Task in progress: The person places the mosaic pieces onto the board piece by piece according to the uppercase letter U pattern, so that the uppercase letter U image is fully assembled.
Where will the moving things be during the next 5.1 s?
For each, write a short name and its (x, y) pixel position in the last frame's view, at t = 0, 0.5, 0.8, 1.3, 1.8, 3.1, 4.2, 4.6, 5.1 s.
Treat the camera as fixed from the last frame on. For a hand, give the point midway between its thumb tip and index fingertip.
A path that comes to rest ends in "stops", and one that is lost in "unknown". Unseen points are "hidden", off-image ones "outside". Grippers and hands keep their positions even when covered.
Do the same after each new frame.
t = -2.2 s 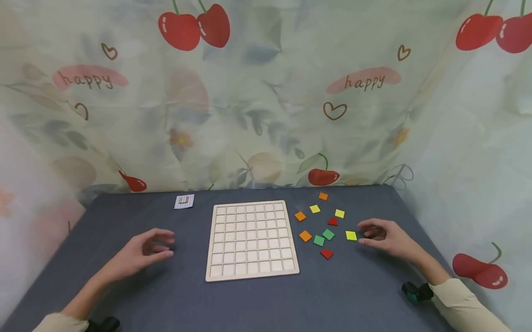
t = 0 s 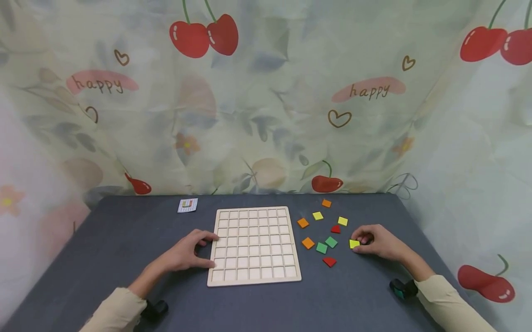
yellow square mosaic tile: (354, 243) (355, 239) (353, 234) (336, 229) (322, 236) (282, 238) (249, 224) (241, 222) (234, 221)
right hand: (349, 243) (350, 238) (348, 233) (333, 228) (318, 234) (282, 233) (251, 220) (243, 217) (236, 216)

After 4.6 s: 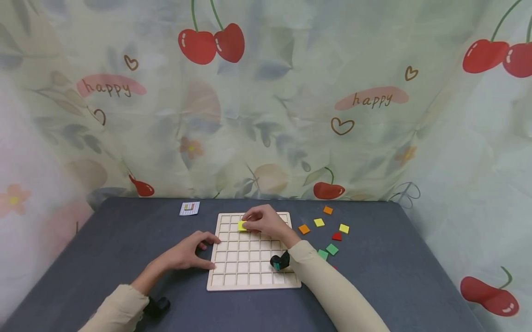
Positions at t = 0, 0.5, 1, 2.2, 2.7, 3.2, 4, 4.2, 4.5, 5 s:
right hand: (244, 221) (238, 220) (237, 222) (236, 223) (239, 219) (254, 219) (286, 224) (293, 225) (306, 226) (321, 225)

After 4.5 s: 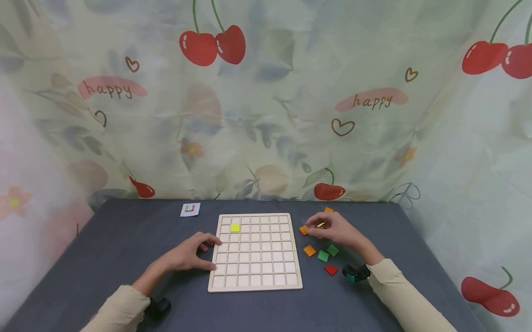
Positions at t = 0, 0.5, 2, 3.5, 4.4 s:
right hand: (306, 226) (322, 225) (345, 220) (341, 227) (342, 225)

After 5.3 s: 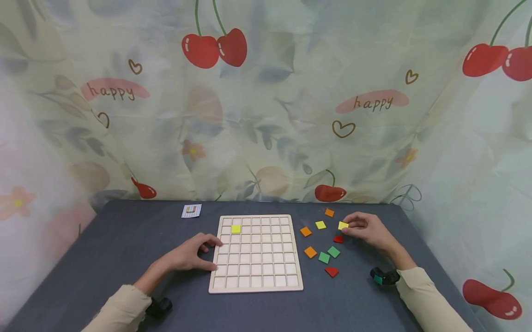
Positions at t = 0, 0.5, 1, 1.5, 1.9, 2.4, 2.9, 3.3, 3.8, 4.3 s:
yellow square mosaic tile: (343, 226) (334, 229) (322, 232) (309, 233) (297, 236) (281, 237) (259, 237) (245, 234) (237, 236) (235, 237)
right hand: (341, 224) (332, 224) (321, 227) (308, 229) (297, 232) (280, 231) (260, 231) (247, 229) (239, 230) (235, 231)

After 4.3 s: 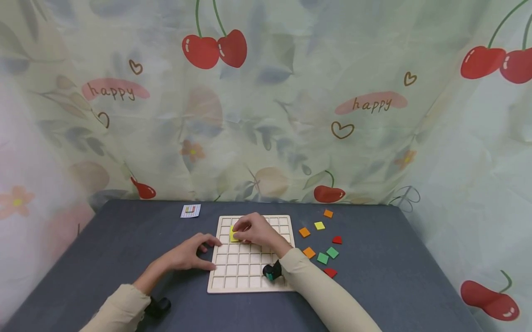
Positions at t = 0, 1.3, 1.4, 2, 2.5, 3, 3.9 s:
right hand: (234, 231) (235, 233) (235, 233) (239, 232) (256, 232) (277, 229) (312, 224)

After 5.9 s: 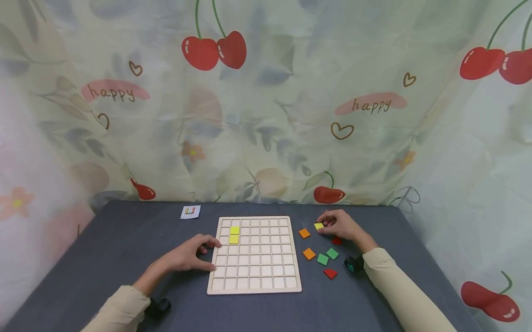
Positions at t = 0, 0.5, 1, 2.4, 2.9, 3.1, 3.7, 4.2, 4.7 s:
yellow square mosaic tile: (319, 226) (319, 226) (319, 226) (319, 224) (317, 229) (314, 230) (302, 238) (289, 244) (271, 246)
right hand: (316, 225) (316, 225) (316, 225) (316, 222) (314, 225) (312, 226) (300, 234) (288, 238) (272, 241)

